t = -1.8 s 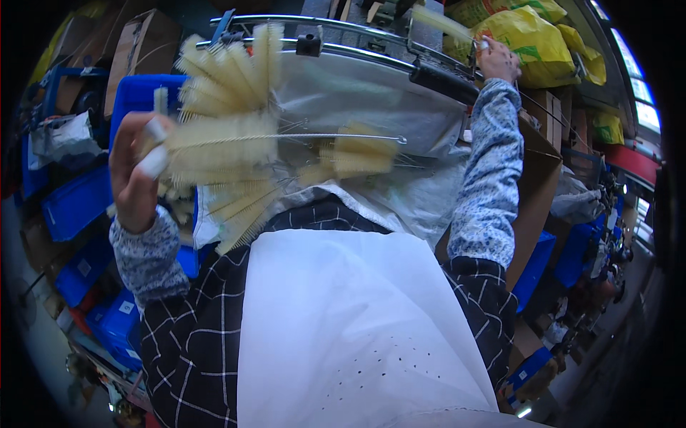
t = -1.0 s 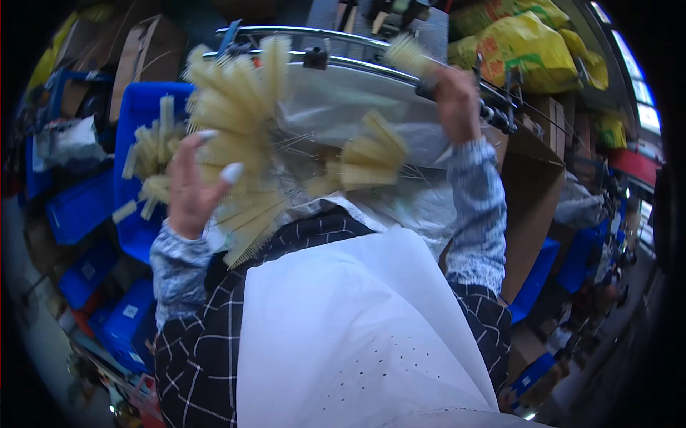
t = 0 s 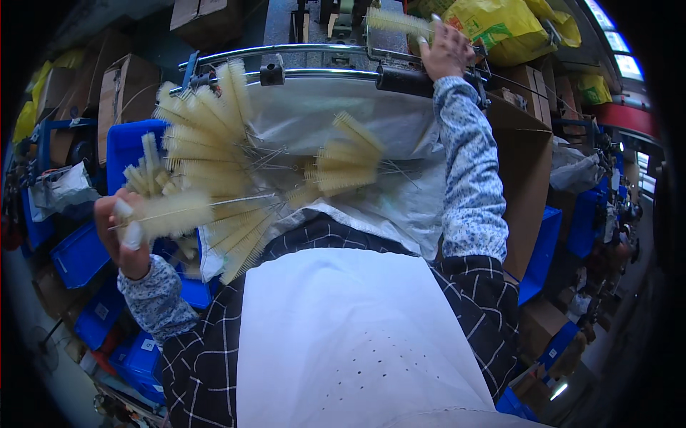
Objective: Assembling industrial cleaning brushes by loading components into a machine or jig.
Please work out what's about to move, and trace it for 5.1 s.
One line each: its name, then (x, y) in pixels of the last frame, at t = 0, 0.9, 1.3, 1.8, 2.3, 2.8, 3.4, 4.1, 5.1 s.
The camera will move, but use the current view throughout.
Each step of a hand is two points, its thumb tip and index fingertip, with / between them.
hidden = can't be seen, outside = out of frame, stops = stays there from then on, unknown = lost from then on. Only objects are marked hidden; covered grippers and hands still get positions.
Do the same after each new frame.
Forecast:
cream bristle wire brush: (398, 24) (334, 12) (403, 20) (401, 82) (326, 172) stops
cream bristle wire brush: (171, 214) (170, 209) (174, 187) (255, 168) (375, 33) (386, 25) (401, 23) (327, 11) hidden
cream bristle wire brush: hidden hidden hidden hidden hidden (211, 188) (166, 208) (183, 196) (316, 132)
sliding jig carriage with black grip: (408, 81) (339, 72) (410, 81) (410, 81) (410, 81) (410, 81) (410, 81) (332, 73) (412, 81)
left hand: (134, 241)/(126, 200) (117, 248)/(113, 201) (114, 210)/(110, 171) (203, 166)/(206, 127) (215, 178)/(205, 149) (193, 201)/(190, 180) (132, 218)/(117, 202) (147, 215)/(126, 194) (271, 143)/(267, 115)
right hand: (427, 39)/(433, 20) (366, 32)/(372, 20) (443, 36)/(445, 28) (467, 110)/(454, 92) (400, 64)/(388, 48) (407, 39)/(398, 26) (432, 46)/(443, 31) (362, 30)/(370, 18) (371, 135)/(352, 112)

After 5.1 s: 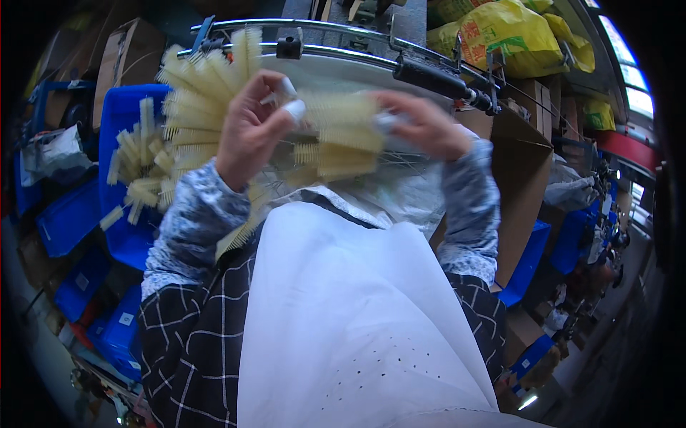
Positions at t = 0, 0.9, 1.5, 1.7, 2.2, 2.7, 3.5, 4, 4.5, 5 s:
cream bristle wire brush: (334, 111) (417, 26) (423, 21) (424, 20) outside (412, 15) (368, 105) stops
cream bristle wire brush: hidden (214, 166) (194, 139) (180, 145) (192, 147) (179, 144) (316, 131) (415, 23) (413, 23) (414, 16)
cream bristle wire brush: hidden hidden hidden hidden hidden hidden hidden (201, 180) (177, 171) (194, 161)
sliding jig carriage with black grip: (430, 78) (430, 78) (430, 78) (426, 77) (341, 55) (415, 73) (429, 77) stops
left hand: (289, 114)/(288, 86) (197, 184)/(198, 157) (156, 179)/(152, 135) (142, 182)/(131, 138) (149, 182)/(139, 135) (134, 182)/(124, 141) (298, 151)/(297, 109) (185, 200)/(179, 178) (147, 202)/(139, 163) (156, 195)/(149, 153)
right hand: (385, 123)/(369, 98) (435, 43)/(433, 31) (442, 37)/(447, 17) (452, 50)/(465, 37) (385, 21)/(395, 10) (446, 43)/(452, 33) (349, 139)/(332, 114) (431, 40)/(429, 27) (429, 39)/(426, 27) (430, 28)/(427, 12)

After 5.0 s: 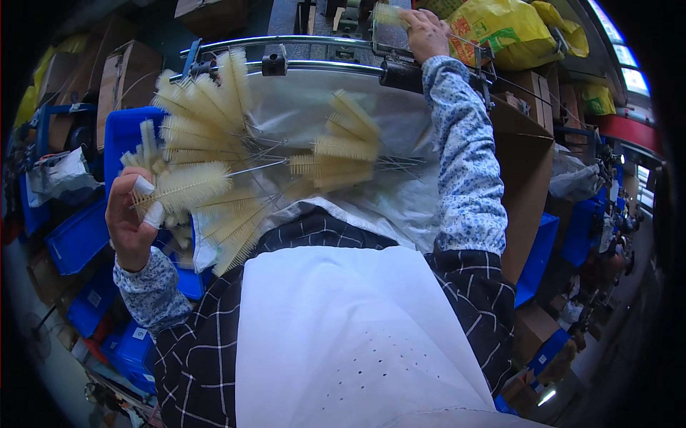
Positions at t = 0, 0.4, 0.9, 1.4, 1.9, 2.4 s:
cream bristle wire brush: (392, 16) (399, 18) (323, 4) (371, 11) (362, 9) (410, 19)
cream bristle wire brush: (185, 186) (175, 182) (184, 174) (174, 176) (176, 177) (191, 164)
sliding jig carriage with black grip: (412, 76) (404, 75) (320, 62) (375, 68) (367, 68) (420, 79)
left hand: (153, 221)/(143, 182) (140, 215)/(127, 184) (147, 206)/(134, 172) (139, 205)/(123, 171) (130, 228)/(121, 170) (139, 193)/(131, 149)
right hand: (410, 26)/(404, 10) (431, 43)/(440, 29) (362, 25)/(368, 16) (404, 34)/(412, 21) (399, 34)/(406, 20) (453, 36)/(454, 27)

